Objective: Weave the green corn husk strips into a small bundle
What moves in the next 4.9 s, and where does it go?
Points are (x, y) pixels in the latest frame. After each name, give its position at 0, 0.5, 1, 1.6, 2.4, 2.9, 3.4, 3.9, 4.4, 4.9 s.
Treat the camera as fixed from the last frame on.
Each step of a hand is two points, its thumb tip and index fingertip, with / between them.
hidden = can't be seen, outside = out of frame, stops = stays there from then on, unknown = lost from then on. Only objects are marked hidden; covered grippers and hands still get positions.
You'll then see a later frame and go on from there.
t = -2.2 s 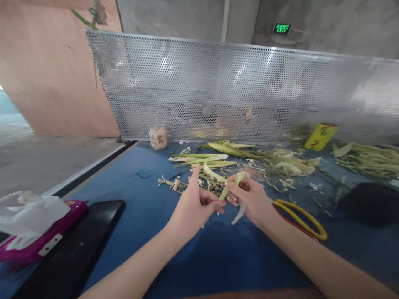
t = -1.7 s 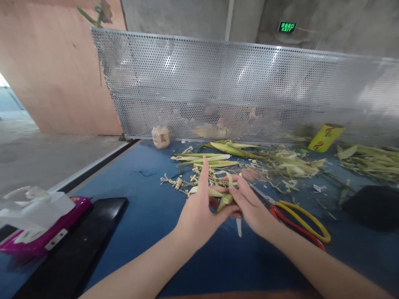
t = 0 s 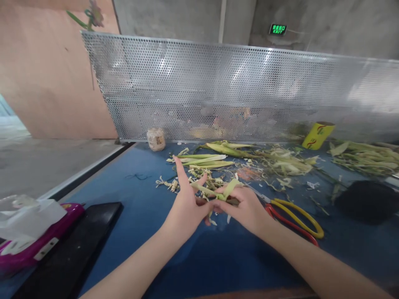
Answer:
green corn husk braid: (223, 195) (221, 190) (220, 194) (219, 191) (208, 192) (206, 188) (213, 193) (221, 196) (225, 192) (224, 194)
left hand: (218, 199)/(174, 161) (227, 201)/(180, 163) (215, 186)/(181, 159) (219, 189)/(183, 167) (219, 192)/(186, 159) (214, 188)/(182, 157) (213, 186)/(187, 155) (221, 207)/(180, 151) (218, 195)/(180, 156) (227, 203)/(198, 169)
right hand: (212, 202)/(210, 203) (216, 184)/(216, 193) (215, 193)/(217, 200) (220, 185)/(208, 180) (217, 195)/(212, 197) (221, 196)/(226, 210) (218, 201)/(206, 185) (217, 204)/(209, 188) (215, 196)/(219, 195) (220, 187)/(227, 189)

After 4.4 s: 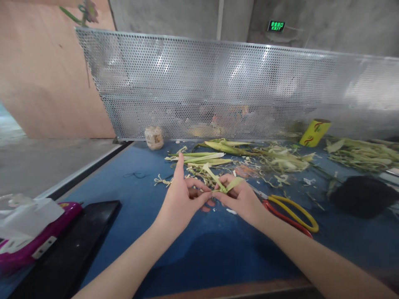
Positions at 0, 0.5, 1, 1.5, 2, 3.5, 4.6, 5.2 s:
green corn husk braid: (223, 189) (222, 191) (223, 188) (217, 196) (217, 192) (213, 193) (215, 193) (217, 194)
left hand: (215, 192)/(178, 154) (225, 200)/(196, 167) (221, 193)/(195, 163) (215, 183)/(184, 154) (210, 178)/(181, 153) (222, 196)/(185, 156) (212, 184)/(179, 155) (217, 191)/(185, 154)
right hand: (213, 193)/(217, 192) (217, 184)/(224, 186) (227, 174)/(222, 187) (214, 192)/(219, 199) (215, 191)/(217, 200) (221, 182)/(209, 189) (216, 193)/(210, 192) (217, 193)/(213, 197)

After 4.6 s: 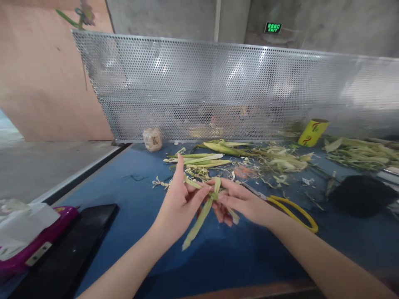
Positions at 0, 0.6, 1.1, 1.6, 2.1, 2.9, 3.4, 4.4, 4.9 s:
green corn husk braid: (213, 195) (215, 196) (216, 188) (220, 186) (217, 188) (217, 189) (209, 185) (210, 181) (209, 188)
left hand: (210, 186)/(177, 156) (215, 193)/(183, 156) (211, 186)/(173, 159) (216, 196)/(180, 160) (218, 200)/(184, 167) (224, 193)/(193, 166) (217, 191)/(181, 161) (207, 180)/(173, 157) (208, 189)/(189, 167)
right hand: (214, 195)/(208, 194) (215, 195)/(212, 199) (216, 185)/(213, 196) (212, 190)/(215, 192) (215, 183)/(218, 192) (218, 185)/(207, 186) (215, 185)/(209, 197) (221, 184)/(221, 196) (222, 197)/(219, 194)

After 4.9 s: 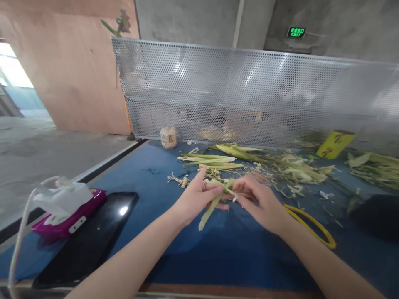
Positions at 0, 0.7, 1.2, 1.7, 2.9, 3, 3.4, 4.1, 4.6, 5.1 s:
green corn husk braid: (224, 188) (221, 182) (226, 186) (223, 187) (229, 190) (224, 186) (222, 195) (227, 189) (228, 195) (222, 188)
left hand: (224, 188)/(204, 166) (221, 184)/(203, 161) (226, 186)/(207, 162) (222, 186)/(204, 158) (225, 190)/(208, 171) (221, 184)/(206, 172) (228, 193)/(206, 165) (230, 193)/(215, 167) (235, 201)/(213, 169) (223, 190)/(193, 163)
right hand: (236, 197)/(234, 194) (232, 192)/(227, 195) (234, 183)/(232, 194) (225, 192)/(224, 201) (241, 191)/(236, 194) (236, 194)/(233, 197) (227, 222)/(220, 217) (236, 193)/(234, 199) (232, 192)/(243, 201) (233, 191)/(230, 194)

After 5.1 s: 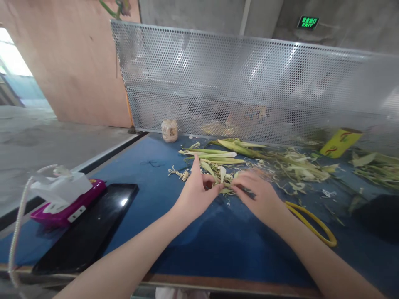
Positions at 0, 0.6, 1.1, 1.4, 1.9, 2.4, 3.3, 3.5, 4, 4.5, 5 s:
green corn husk braid: (223, 182) (228, 195) (226, 193) (231, 195) (231, 199) (229, 198) (226, 198) (228, 193) (225, 194) (228, 194) (219, 182)
left hand: (225, 184)/(194, 156) (231, 195)/(208, 170) (239, 199)/(205, 162) (236, 193)/(206, 160) (238, 198)/(209, 162) (230, 194)/(206, 162) (230, 193)/(210, 163) (227, 192)/(210, 164) (230, 187)/(210, 165) (228, 189)/(210, 163) (217, 180)/(208, 166)
right hand: (234, 186)/(231, 189) (238, 200)/(224, 194) (235, 192)/(236, 163) (242, 185)/(233, 169) (237, 193)/(239, 200) (236, 202)/(243, 213) (232, 198)/(233, 202) (229, 199)/(223, 180) (231, 193)/(224, 186) (228, 196)/(221, 188) (220, 208)/(227, 212)

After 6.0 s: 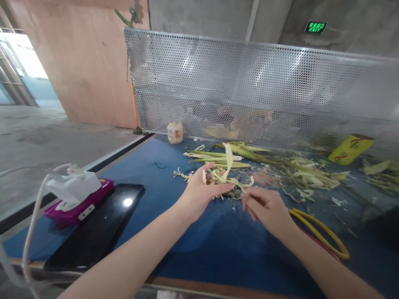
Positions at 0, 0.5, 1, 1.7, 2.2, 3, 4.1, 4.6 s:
green corn husk braid: (224, 177) (228, 182) (236, 190) (239, 190) (240, 190) (243, 190) (240, 192) (245, 196)
left hand: (231, 183)/(215, 161) (234, 185)/(220, 159) (239, 204)/(234, 171) (237, 180)/(229, 163) (235, 179)/(214, 155) (240, 192)/(215, 166) (241, 189)/(214, 161) (248, 199)/(225, 163)
right hand: (243, 195)/(247, 211) (249, 191)/(247, 192) (236, 196)/(234, 176) (240, 182)/(234, 184) (237, 188)/(233, 196) (242, 179)/(236, 191) (244, 182)/(232, 177) (248, 181)/(235, 176)

